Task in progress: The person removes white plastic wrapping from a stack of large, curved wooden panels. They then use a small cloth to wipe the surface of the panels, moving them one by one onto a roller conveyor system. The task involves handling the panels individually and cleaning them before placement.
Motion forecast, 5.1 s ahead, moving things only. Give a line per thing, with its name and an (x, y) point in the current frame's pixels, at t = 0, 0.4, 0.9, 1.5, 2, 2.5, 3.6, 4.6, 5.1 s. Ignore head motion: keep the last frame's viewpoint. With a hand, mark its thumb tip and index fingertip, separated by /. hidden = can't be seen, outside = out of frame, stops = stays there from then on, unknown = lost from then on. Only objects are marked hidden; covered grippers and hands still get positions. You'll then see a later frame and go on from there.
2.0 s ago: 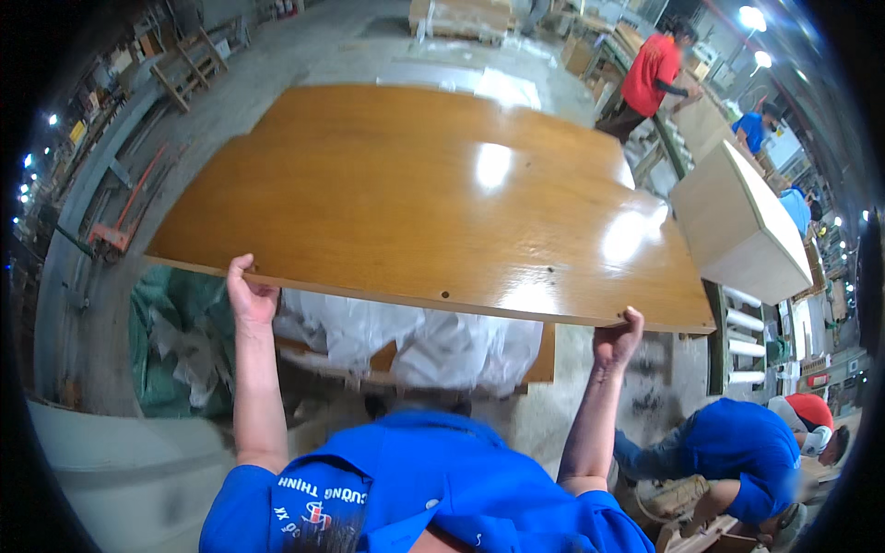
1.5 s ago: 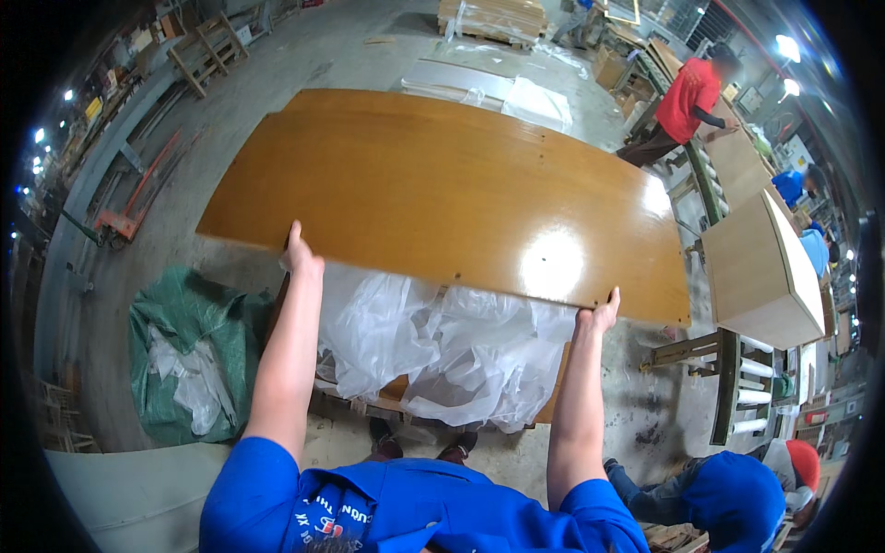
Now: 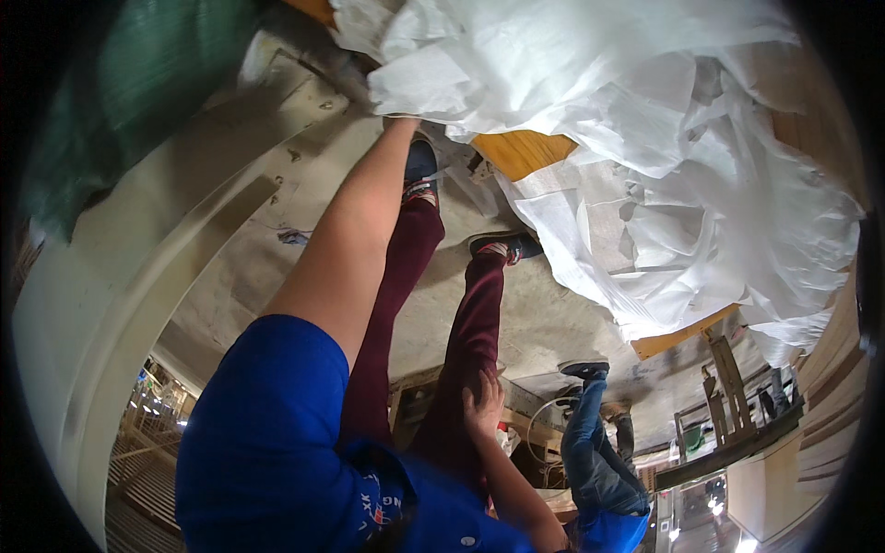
small white plastic glue pouch: hidden (410, 138) outside outside (653, 535) (769, 506) hidden hidden hidden
left hand: (425, 83)/(411, 77) (415, 150)/(406, 150) outside outside (763, 532)/(769, 526) unknown
right hand: (468, 390)/(485, 369) (452, 388)/(468, 370) (599, 505)/(604, 477) outside (651, 537)/(665, 532) (768, 507)/(775, 505) unknown

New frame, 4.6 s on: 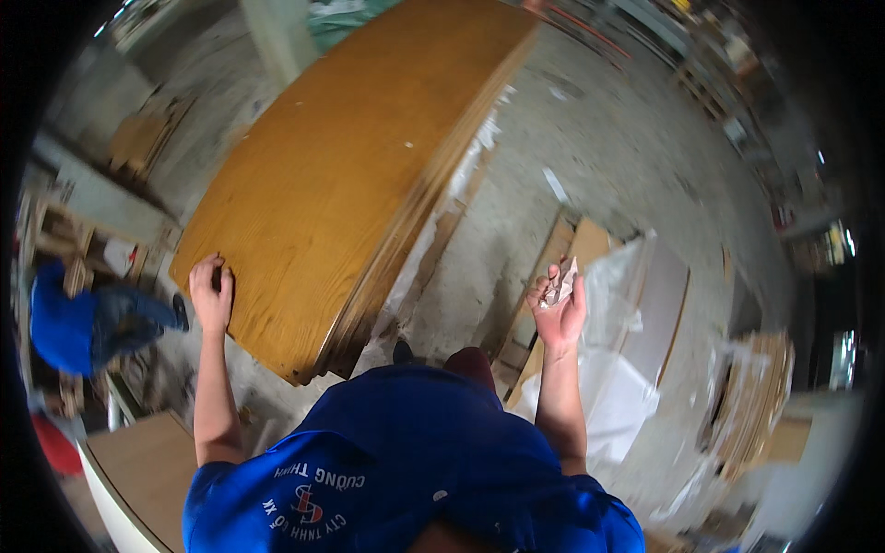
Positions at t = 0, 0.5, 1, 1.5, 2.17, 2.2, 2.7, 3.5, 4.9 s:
small white plastic glue pouch: (559, 283) (429, 161) (291, 324) (291, 358) (279, 348) (275, 346) (227, 302) (184, 258) (188, 233)
left hand: (224, 272)/(220, 262) (340, 397)/(342, 400) (496, 420)/(499, 416) (441, 413)/(443, 407) (434, 402)/(436, 397) (430, 402)/(433, 397) (453, 410)/(460, 405) (429, 411)/(434, 406) (422, 411)/(423, 408)
right hand: (581, 276)/(567, 258) (441, 167)/(410, 150) (282, 328)/(270, 329) (281, 360)/(276, 354) (267, 349)/(266, 341) (263, 346)/(263, 339) (212, 302)/(215, 292) (170, 254)/(178, 245) (175, 230)/(184, 222)

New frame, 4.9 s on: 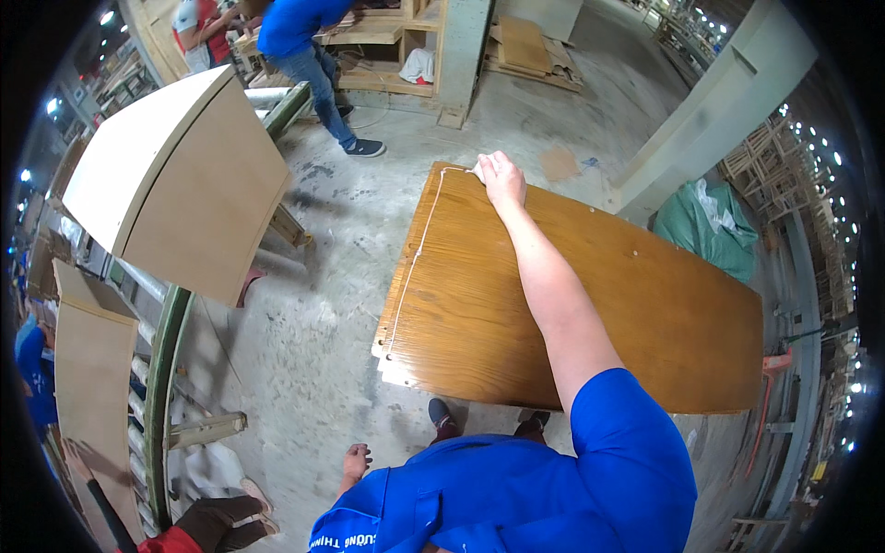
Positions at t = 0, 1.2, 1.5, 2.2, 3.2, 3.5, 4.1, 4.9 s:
small white plastic glue pouch: (481, 170) (614, 219) (656, 235) (682, 249) (726, 274) (739, 281) (757, 295) (761, 302)
left hand: (366, 442)/(368, 440) (400, 432)/(399, 433) (419, 431)/(418, 431) (448, 434)/(446, 432) (510, 447)/(506, 443) (517, 449)/(511, 446) (520, 442)/(514, 438) (527, 435)/(520, 432)
right hand: (482, 156)/(490, 161) (620, 207)/(623, 209) (664, 225)/(665, 228) (689, 240)/(689, 242) (733, 267)/(731, 269) (746, 275)/(743, 278) (764, 289)/(762, 293) (768, 296)/(765, 301)

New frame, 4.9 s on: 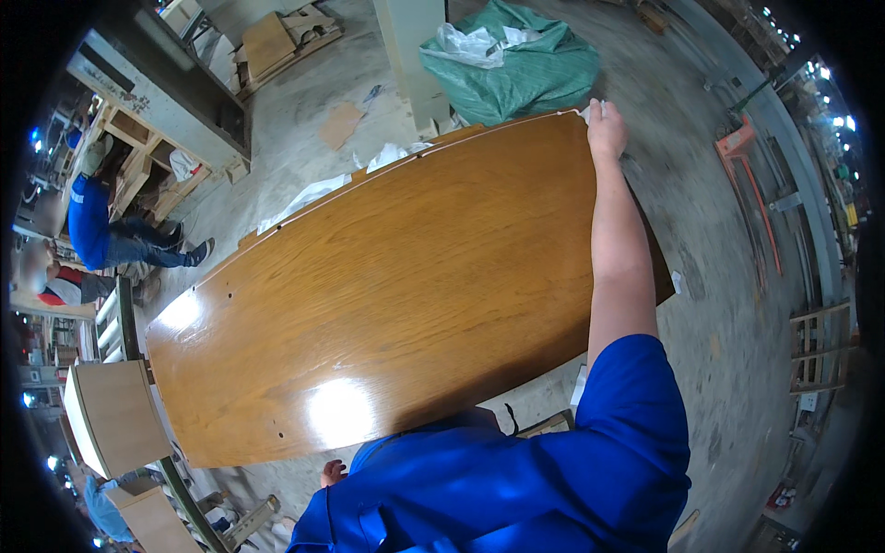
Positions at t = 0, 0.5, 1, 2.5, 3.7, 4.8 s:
small white plastic glue pouch: (589, 113) (611, 148) (642, 197) (656, 303) (287, 413) (240, 277)
left hand: (339, 456)/(342, 452) (340, 449)/(343, 446) (346, 439)/(350, 435) (341, 446)/(345, 442) (352, 512)/(355, 509) (348, 506)/(354, 505)
right hand: (592, 97)/(600, 106) (617, 131)/(624, 137) (652, 183)/(656, 190) (669, 296)/(662, 272) (273, 408)/(284, 399) (226, 269)/(244, 261)

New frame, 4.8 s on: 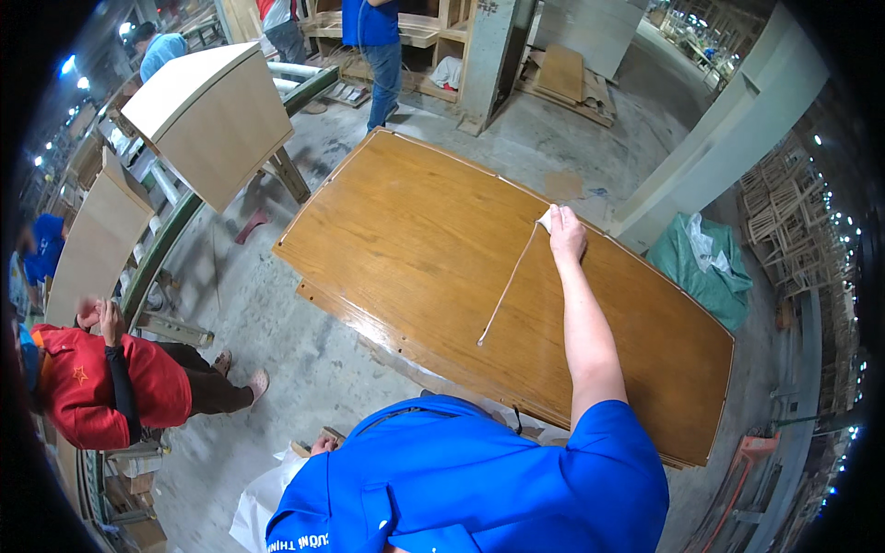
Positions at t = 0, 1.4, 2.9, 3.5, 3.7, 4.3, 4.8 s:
small white plastic glue pouch: (548, 220) (174, 436) (98, 438) (72, 416) (72, 417) (75, 422) (78, 425)
left hand: (336, 431)/(337, 434) (278, 521)/(281, 518) (194, 530)/(201, 532) (164, 513)/(167, 511) (161, 487)/(166, 486) (163, 508)/(168, 506) (148, 518)/(153, 518)
right hand: (554, 205)/(559, 215) (168, 430)/(168, 443) (95, 431)/(98, 443) (67, 411)/(74, 423) (67, 411)/(74, 424) (70, 416)/(78, 428) (75, 419)/(79, 430)

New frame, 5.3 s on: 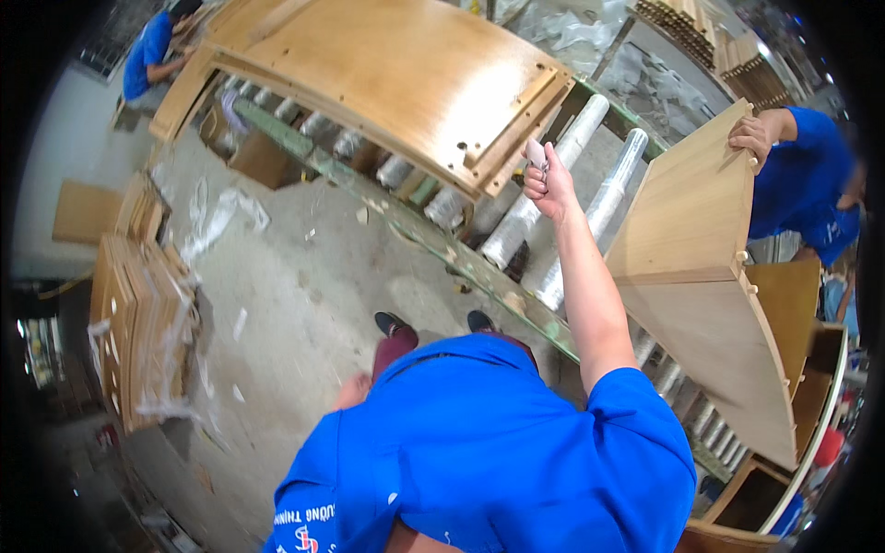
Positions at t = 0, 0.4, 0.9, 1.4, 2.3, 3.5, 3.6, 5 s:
small white plastic glue pouch: (536, 156) (537, 142) (556, 119) (561, 87) (508, 143) (578, 77) (578, 77) (540, 127)
left hand: (371, 378)/(368, 375) (257, 341)/(263, 347) (290, 96)/(295, 90) (339, 76)/(343, 67) stops
right hand: (549, 145)/(524, 153) (537, 127)/(542, 143) (552, 108)/(562, 120) (566, 82)/(570, 90) (509, 139)/(513, 152) (575, 66)/(584, 78) (575, 66)/(584, 78) (535, 116)/(543, 132)

